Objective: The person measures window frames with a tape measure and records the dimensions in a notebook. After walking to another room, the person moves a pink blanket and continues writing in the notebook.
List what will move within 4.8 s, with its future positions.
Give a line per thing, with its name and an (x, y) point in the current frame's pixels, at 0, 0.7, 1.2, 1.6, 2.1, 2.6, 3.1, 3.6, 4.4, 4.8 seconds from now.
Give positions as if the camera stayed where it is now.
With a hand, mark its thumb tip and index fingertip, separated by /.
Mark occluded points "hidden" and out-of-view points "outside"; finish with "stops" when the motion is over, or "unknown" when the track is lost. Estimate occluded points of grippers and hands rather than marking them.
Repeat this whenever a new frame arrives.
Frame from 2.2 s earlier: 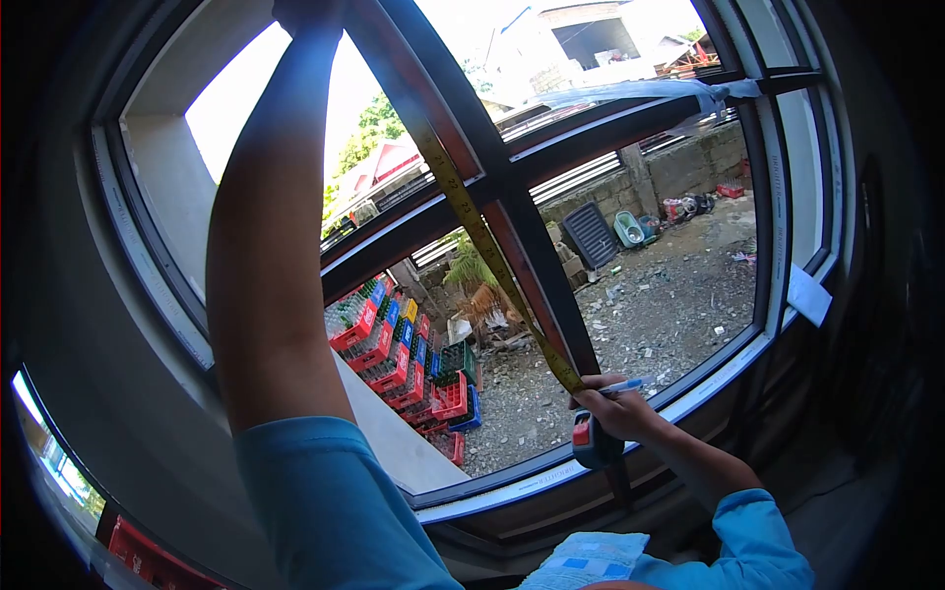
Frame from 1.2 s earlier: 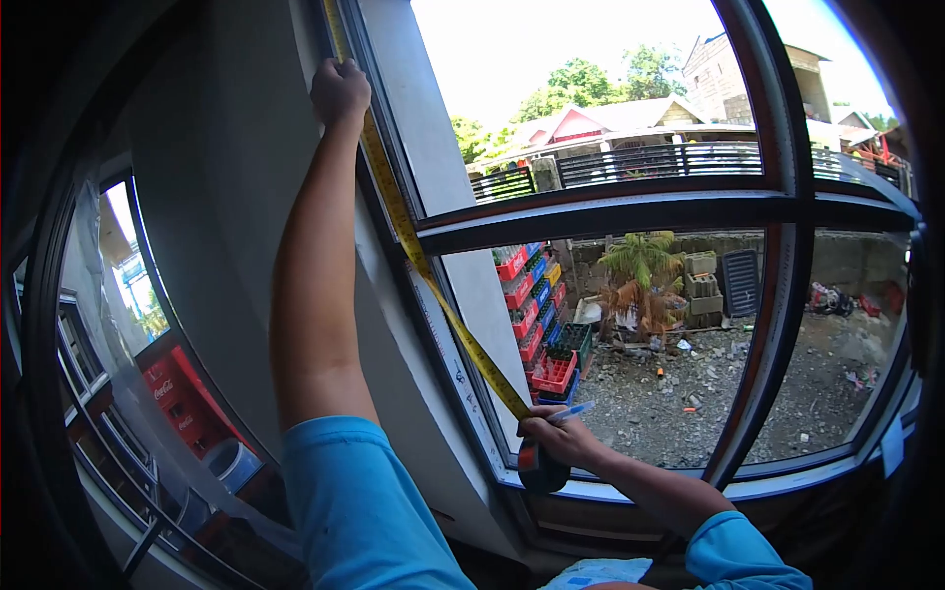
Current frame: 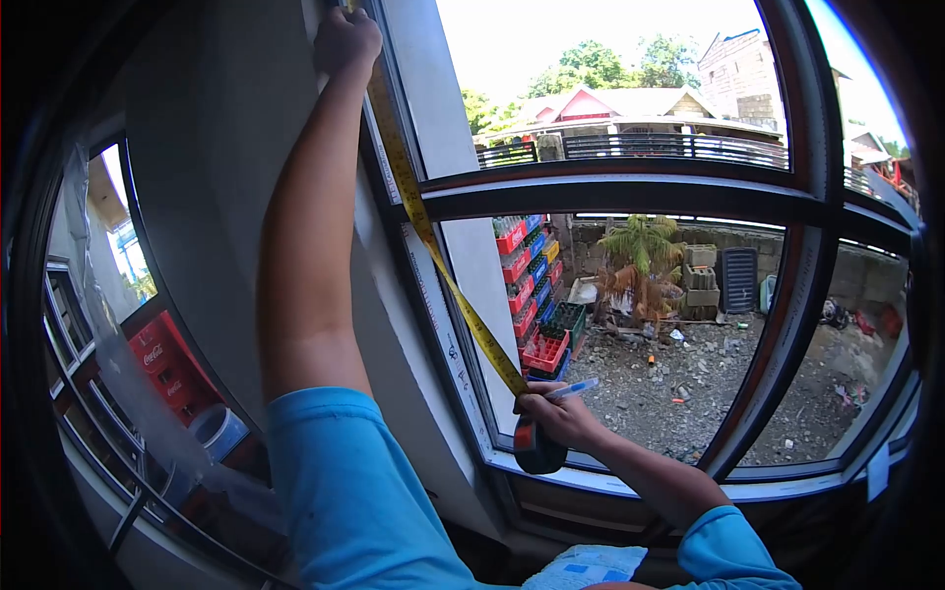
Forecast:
teal and red tape measure with yellow blade: (537, 444) (621, 507) (786, 546) hidden hidden hidden hidden outside stops
blue and clear ballpoint pen: (571, 389) (664, 492) (834, 548) hidden hidden hidden (816, 578) (788, 578) stops
left hand: (357, 11)/(353, 19) (299, 9)/(314, 9) (444, 252)/(455, 249) (407, 222)/(418, 216) (395, 215)/(406, 213) (395, 213)/(404, 210) (465, 407)/(473, 409) (475, 433)/(483, 435) (474, 443)/(482, 445) (474, 445)/(481, 447)
right hand: (523, 398)/(513, 404) (632, 487)/(625, 488) (828, 520)/(828, 511) unknown

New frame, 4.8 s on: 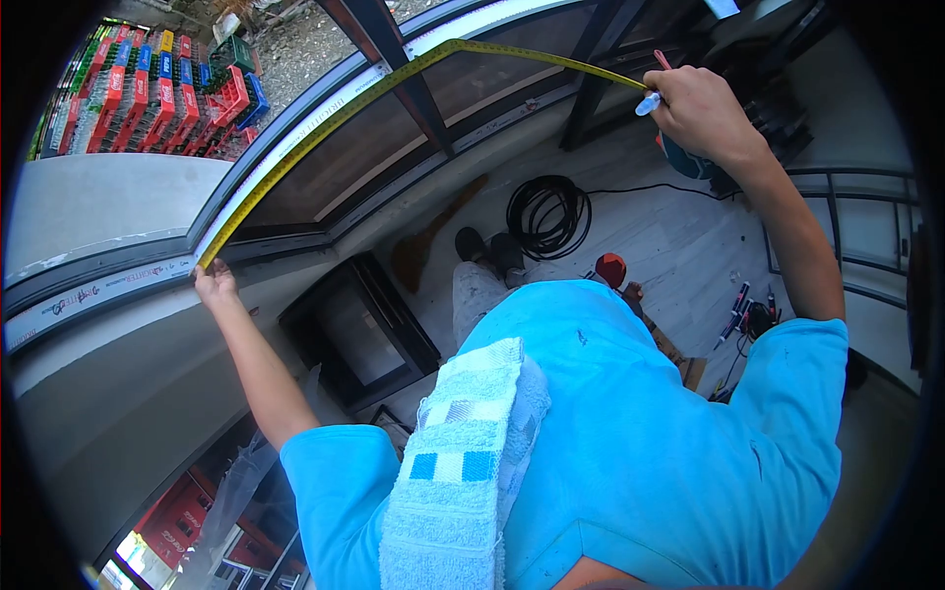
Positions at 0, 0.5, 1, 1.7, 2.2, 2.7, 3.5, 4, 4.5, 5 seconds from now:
teal and red tape measure with yellow blade: (685, 156) (644, 179) (646, 184) (629, 326) hidden hidden (769, 119) stops
blue and clear ballpoint pen: (650, 103) (609, 124) (606, 127) (622, 287) hidden hidden (791, 54) outside outside outside
white lined notebook: (722, 6) (722, 6) (722, 6) (722, 6) (722, 6) (722, 6) outside outside stops
left hand: (195, 266)/(201, 258) (226, 253)/(229, 244) (229, 254)/(232, 246) (506, 193)/(509, 196) (678, 235)/(672, 231) (721, 195)/(717, 191) outside outside stops
right hand: (658, 97)/(656, 89) (611, 126)/(614, 125) (613, 129)/(617, 130) (623, 284)/(629, 298) (690, 241)/(689, 247) (735, 200)/(728, 203) (774, 38)/(768, 40) outside outside outside

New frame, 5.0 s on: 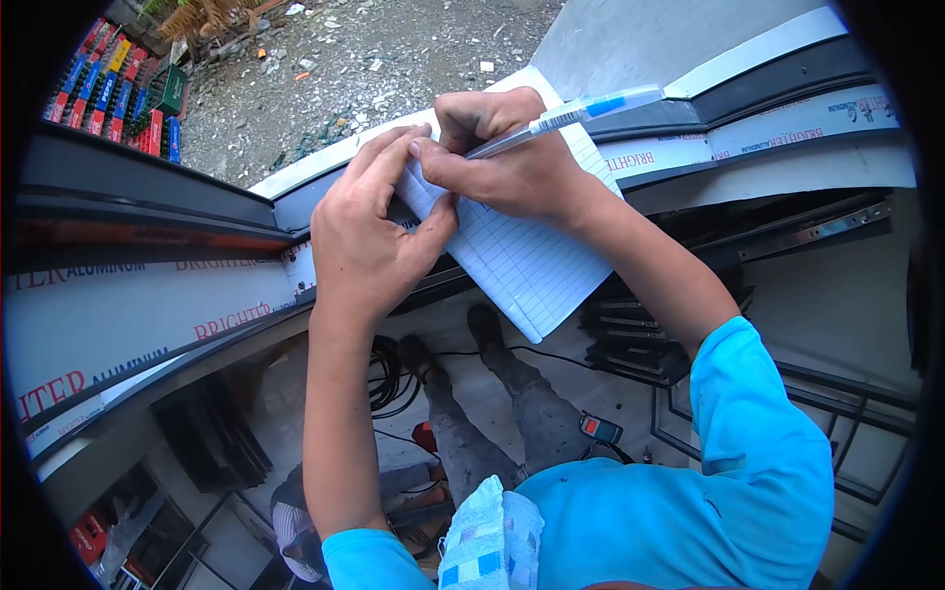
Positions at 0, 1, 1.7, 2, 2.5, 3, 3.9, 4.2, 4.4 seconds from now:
blue and clear ballpoint pen: (537, 128) (541, 119) (545, 103) (565, 143) (551, 151) (564, 131) (559, 137) (565, 106) (614, 111)
left hand: (446, 196)/(425, 135) (445, 196)/(418, 139) (450, 201)/(419, 136) (458, 218)/(421, 137) (448, 221)/(421, 136) (455, 221)/(424, 133) stops
right hand: (421, 157)/(462, 159) (429, 145)/(471, 147) (438, 141)/(480, 144) (445, 159)/(481, 168) (435, 175)/(452, 170) (439, 156)/(480, 168) (445, 162)/(483, 164) (451, 137)/(492, 151) (490, 104)/(524, 137)

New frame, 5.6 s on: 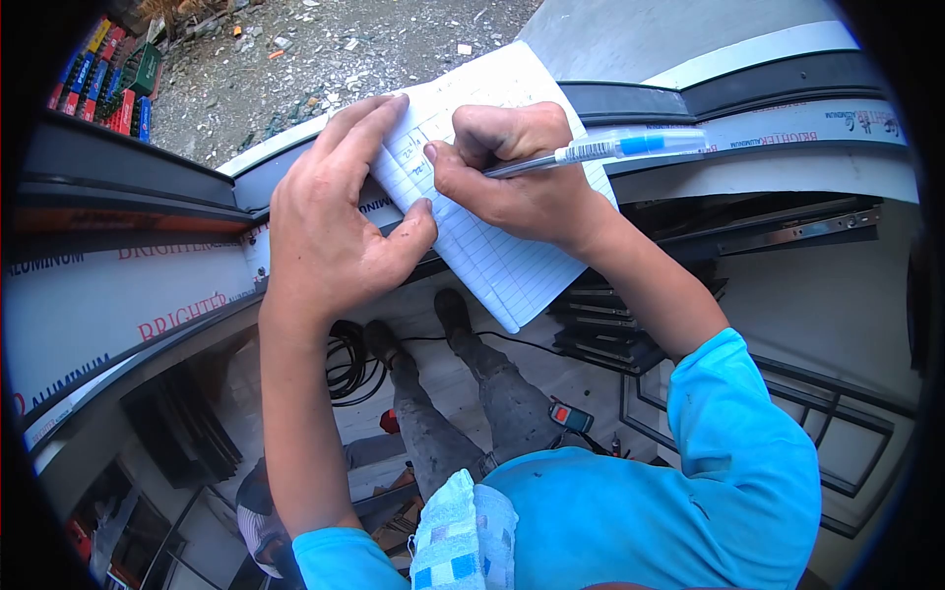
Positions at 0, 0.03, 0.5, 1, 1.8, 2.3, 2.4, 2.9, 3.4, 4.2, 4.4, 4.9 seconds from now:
blue and clear ballpoint pen: (567, 155) (568, 154) (571, 147) (575, 150) (719, 114) (696, 141) (687, 150) (644, 178) (705, 322) (636, 189) (670, 157) (598, 198)
white lined notebook: (490, 187) (490, 187) (493, 186) (501, 181) (513, 173) (510, 170) (510, 170) (504, 176) (533, 191) (497, 179) (505, 176) (483, 182)
right hand: (437, 161)/(481, 168) (439, 157)/(484, 166) (442, 152)/(483, 163) (444, 155)/(487, 163) (705, 53)/(676, 87) (644, 79)/(622, 97) (631, 90)/(610, 110) (551, 137)/(554, 153) (671, 286)/(669, 277) (518, 147)/(543, 148) (556, 110)/(577, 122) (477, 176)/(521, 192)

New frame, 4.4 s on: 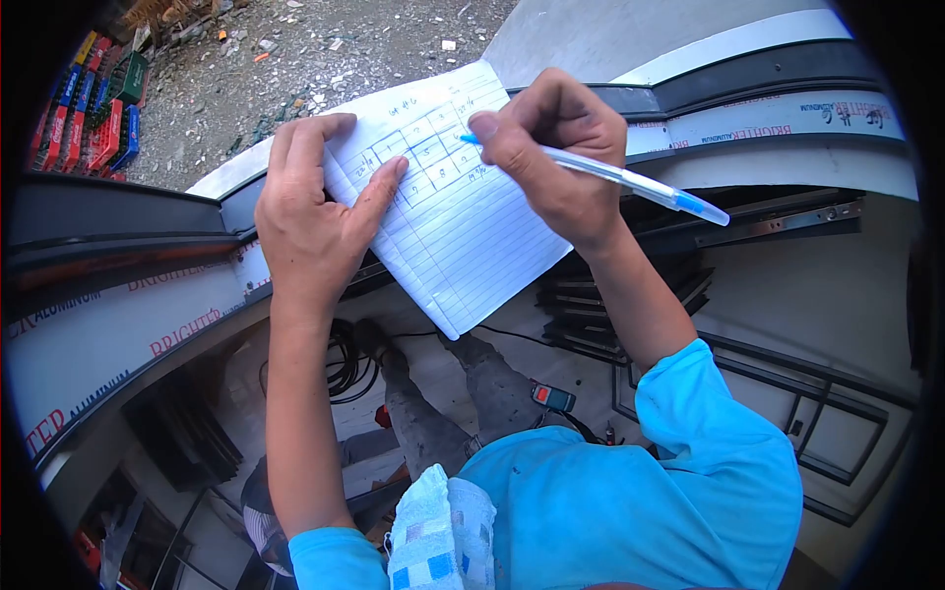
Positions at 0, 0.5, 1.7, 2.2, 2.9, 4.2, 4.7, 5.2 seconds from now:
blue and clear ballpoint pen: (595, 170) (537, 209) (553, 191) (547, 196) (555, 185) (590, 170) (562, 186) (561, 179)
white lined notebook: (447, 195) (429, 200) (435, 196) stops
right hand: (478, 137)/(504, 143) (422, 196)/(466, 206) (434, 180)/(471, 195) (432, 178)/(468, 197) (439, 176)/(480, 192) (482, 148)/(514, 166) (448, 169)/(488, 186) (448, 167)/(489, 184)

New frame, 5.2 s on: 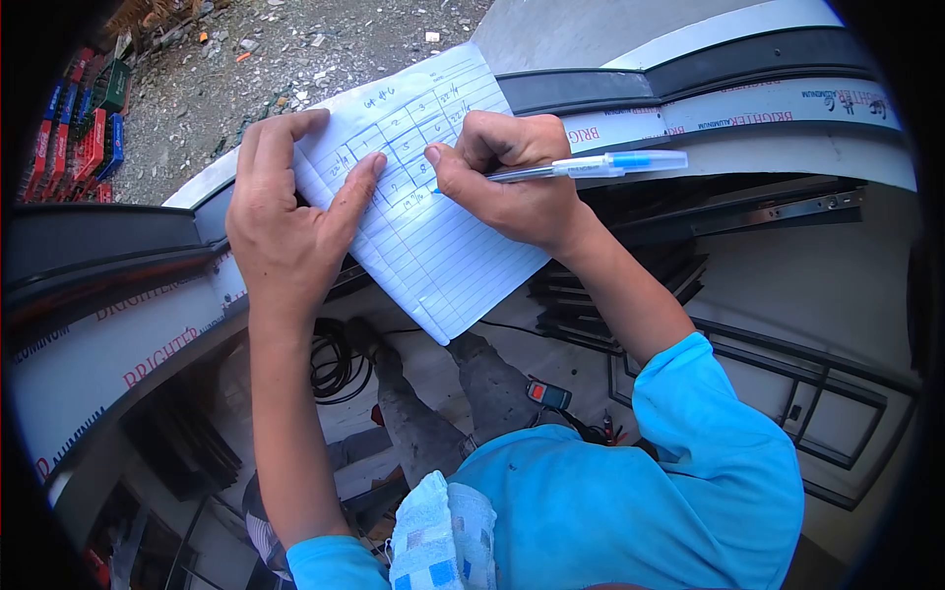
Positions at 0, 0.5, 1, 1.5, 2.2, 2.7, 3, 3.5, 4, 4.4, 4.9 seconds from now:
blue and clear ballpoint pen: (558, 170) (571, 162) (562, 175) (577, 162) (570, 171) (574, 166) (577, 164) (668, 193) (625, 343) (611, 350) (588, 380)
white lined notebook: (428, 190) (427, 190) (431, 188) (432, 186) (434, 184) (437, 183) (440, 183) (454, 196) (460, 202) (456, 201) (488, 488)
left hand: (376, 158)/(323, 123) (378, 159)/(323, 121) (378, 159)/(325, 123) (380, 158)/(327, 123) (382, 159)/(327, 121) (384, 159)/(330, 122) (387, 159)/(332, 122) (350, 134)/(326, 115) (345, 142)/(305, 118) (346, 141)/(298, 120) (418, 511)/(393, 494)
right hand: (433, 160)/(479, 177) (447, 149)/(482, 169) (435, 162)/(476, 177) (454, 148)/(495, 169) (445, 154)/(487, 171) (453, 147)/(496, 171) (458, 147)/(504, 167) (637, 138)/(618, 177) (601, 320)/(597, 320) (595, 331)/(587, 336) (549, 409)/(544, 343)

